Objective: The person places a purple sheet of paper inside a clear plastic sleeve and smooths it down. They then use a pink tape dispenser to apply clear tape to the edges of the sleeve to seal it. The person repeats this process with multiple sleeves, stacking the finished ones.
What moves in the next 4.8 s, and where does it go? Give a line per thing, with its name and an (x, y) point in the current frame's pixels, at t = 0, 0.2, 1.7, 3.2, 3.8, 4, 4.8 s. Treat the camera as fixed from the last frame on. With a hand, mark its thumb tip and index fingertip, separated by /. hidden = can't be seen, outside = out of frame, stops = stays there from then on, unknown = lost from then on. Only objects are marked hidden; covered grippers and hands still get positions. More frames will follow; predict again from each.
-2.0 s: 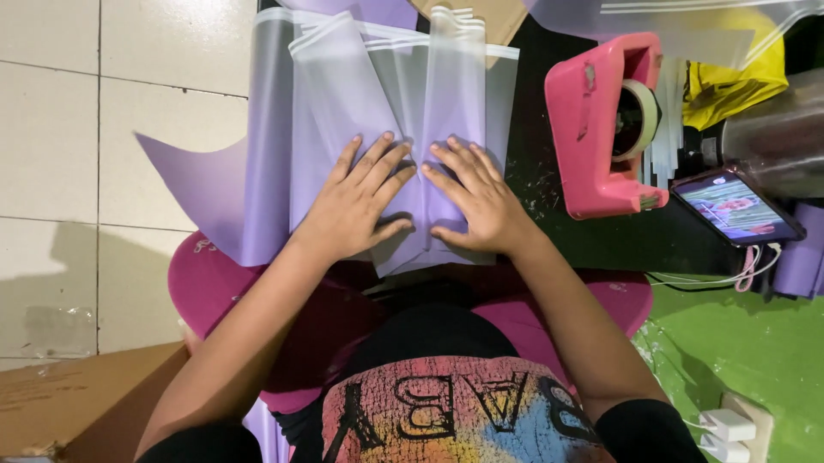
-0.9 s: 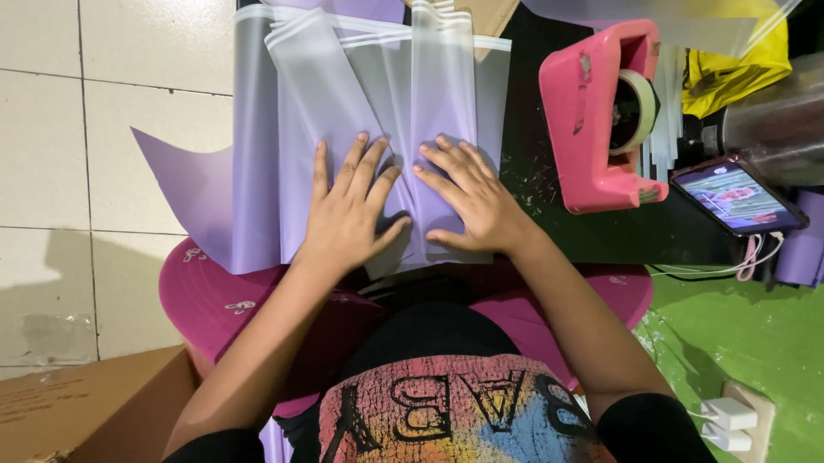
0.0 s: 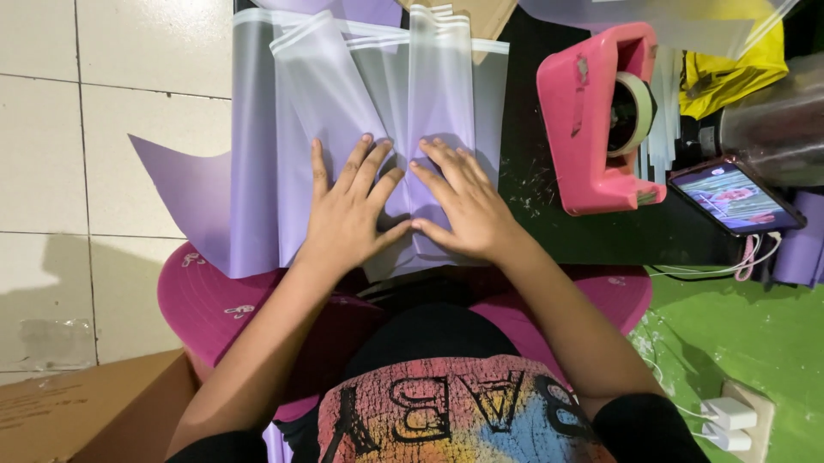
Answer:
left hand: (415, 224)/(399, 173) (418, 225)/(401, 172) (410, 227)/(409, 194) (408, 231)/(405, 195) (414, 231)/(410, 183) stops
right hand: (414, 230)/(409, 166) (413, 233)/(409, 166) (418, 247)/(407, 166) (421, 248)/(409, 166) (414, 253)/(409, 166) (414, 252)/(410, 166) (444, 244)/(450, 151)

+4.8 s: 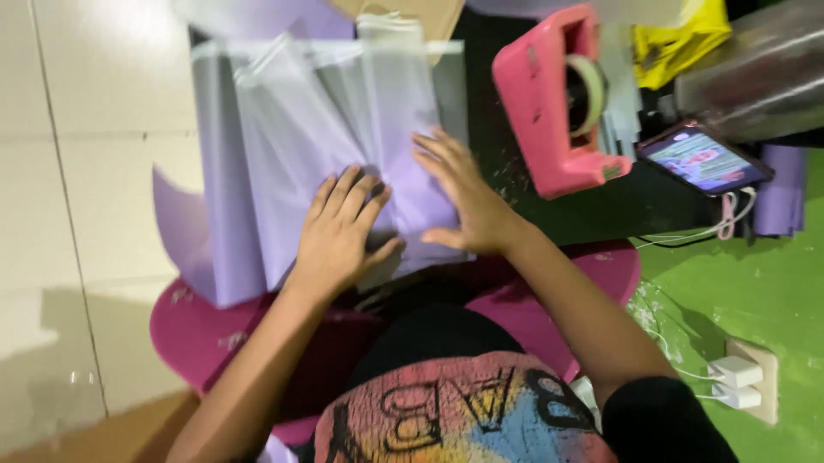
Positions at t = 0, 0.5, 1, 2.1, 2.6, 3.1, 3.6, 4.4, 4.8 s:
left hand: (399, 242)/(388, 192) (399, 242)/(388, 192) (401, 241)/(389, 190) (397, 253)/(385, 190) (404, 267)/(385, 191) (407, 278)/(385, 191) (404, 243)/(388, 194) (399, 231)/(387, 189) (401, 232)/(387, 189)
right hand: (422, 247)/(414, 157) (607, 152)/(605, 160) (610, 210)/(619, 211) (393, 222)/(405, 213) (391, 228)/(401, 225) (500, 200)/(507, 201) (605, 154)/(604, 154) (466, 252)/(463, 258) (415, 249)/(409, 232)

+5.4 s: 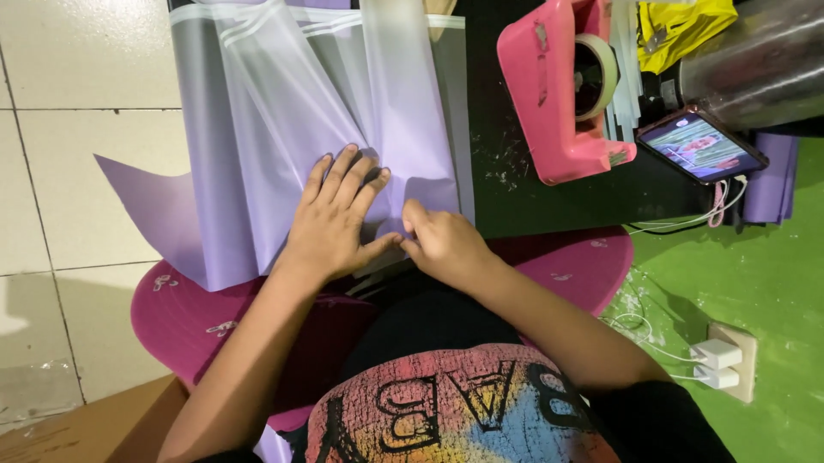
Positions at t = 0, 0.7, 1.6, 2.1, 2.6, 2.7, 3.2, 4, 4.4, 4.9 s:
left hand: (401, 239)/(386, 175) (396, 249)/(385, 175) (397, 248)/(384, 175) (393, 247)/(382, 173) (396, 237)/(385, 178) (390, 197)/(380, 176) (383, 190)/(373, 130) (369, 179)/(372, 132) (375, 154)/(371, 130) (362, 140)/(371, 132)
right hand: (402, 242)/(413, 227) (633, 164)/(641, 165) (621, 170)/(627, 181) (570, 201)/(570, 198) (434, 177)/(426, 178) (405, 151)/(399, 140) (402, 159)/(404, 132) (387, 151)/(397, 144) (392, 157)/(400, 149) (387, 165)/(402, 156)

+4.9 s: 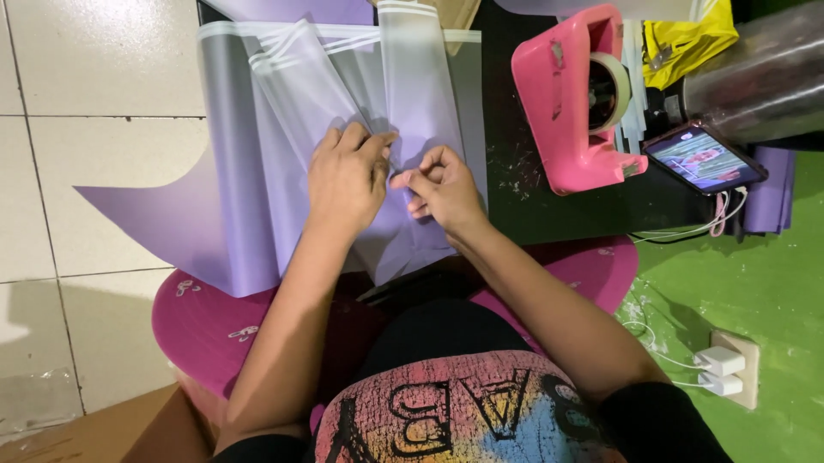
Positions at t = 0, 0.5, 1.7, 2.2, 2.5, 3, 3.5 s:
pleated purple translucent sheet: (377, 139) (375, 141) (424, 188) (509, 169) (281, 170) (82, 331) (136, 319)
left hand: (384, 151)/(393, 143) (382, 157)/(394, 142) (421, 242)/(421, 185) (441, 252)/(411, 213) (302, 242)/(284, 239) (174, 312)/(175, 315) (216, 317)/(208, 330)
right hand: (407, 175)/(421, 166) (407, 171)/(420, 166) (456, 193)/(482, 158) (512, 210)/(520, 183) (507, 200)/(505, 172) (461, 217)/(457, 195) (458, 218)/(456, 196)

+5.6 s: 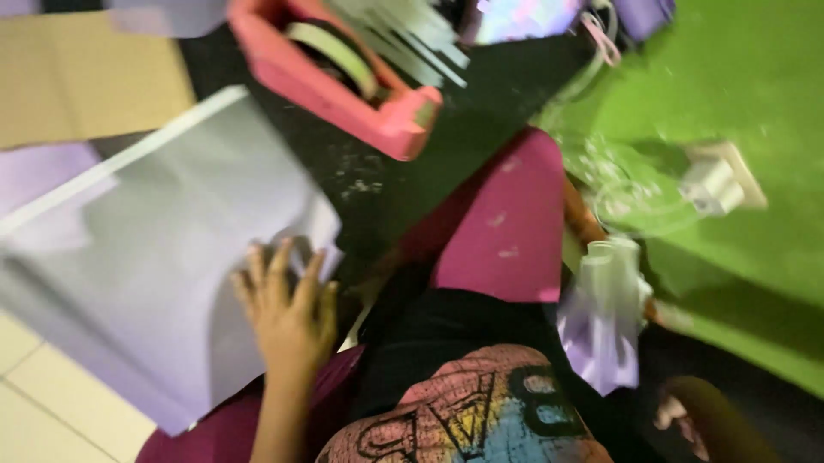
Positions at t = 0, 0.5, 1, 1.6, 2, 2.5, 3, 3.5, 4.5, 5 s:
purple translucent sheet with white stripes: (167, 251) (148, 352) (165, 322) (172, 314) (106, 381) (180, 257) (180, 233) (163, 194) (178, 239) (137, 254)
plain purple translucent sheet: (115, 422) (115, 422) (115, 422) (147, 391) (91, 405) (82, 352) (100, 400) outside (156, 364) (133, 367)
left hand: (333, 284)/(322, 255) (372, 328)/(351, 267) (155, 337)/(127, 323) (145, 380)/(169, 371) outside (62, 397)/(123, 351) (106, 457)/(119, 450) (225, 456)/outside (254, 369)/(254, 362) (232, 395)/(217, 393)
right hand: (653, 405)/(662, 411) (402, 241)/(389, 209) (333, 264)/(349, 230) (354, 216)/(350, 205) (327, 188)/(335, 167) (334, 184)/(346, 156) (340, 165)/(343, 150) (346, 155)/(347, 144) (330, 179)/(332, 168) (319, 195)/(325, 178)

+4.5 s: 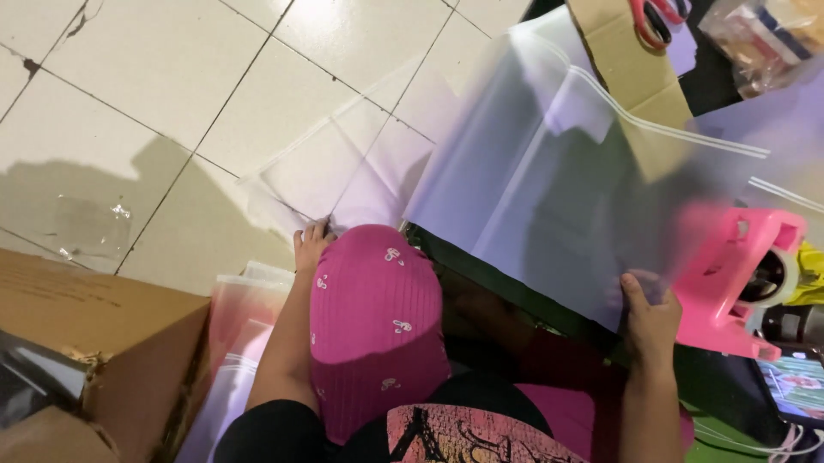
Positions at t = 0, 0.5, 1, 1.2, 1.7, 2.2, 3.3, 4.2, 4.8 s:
purple translucent sheet with white stripes: (566, 186) (562, 175) (574, 180) (563, 196) (584, 178) (493, 224) (507, 202) (519, 194) (530, 193)
plain purple translucent sheet: (341, 161) (357, 150) (357, 150) (357, 150) (357, 150) (357, 150) (357, 150) (357, 150) hidden
left hand: (337, 241)/(336, 236) (322, 234)/(314, 218) (536, 222)/(548, 176) (554, 294)/(567, 231) (487, 216)/(436, 167) (477, 317)/(462, 256) (576, 235)/(602, 203) (582, 241)/(606, 189) (586, 243)/(606, 183)
right hand: (627, 277)/(632, 274) (615, 273)/(621, 271) (639, 257)/(661, 246) (657, 261)/(679, 242) (658, 260)/(678, 242) (630, 259)/(655, 236) (577, 270)/(581, 257) (573, 257)/(586, 217) (734, 301)/(767, 283)

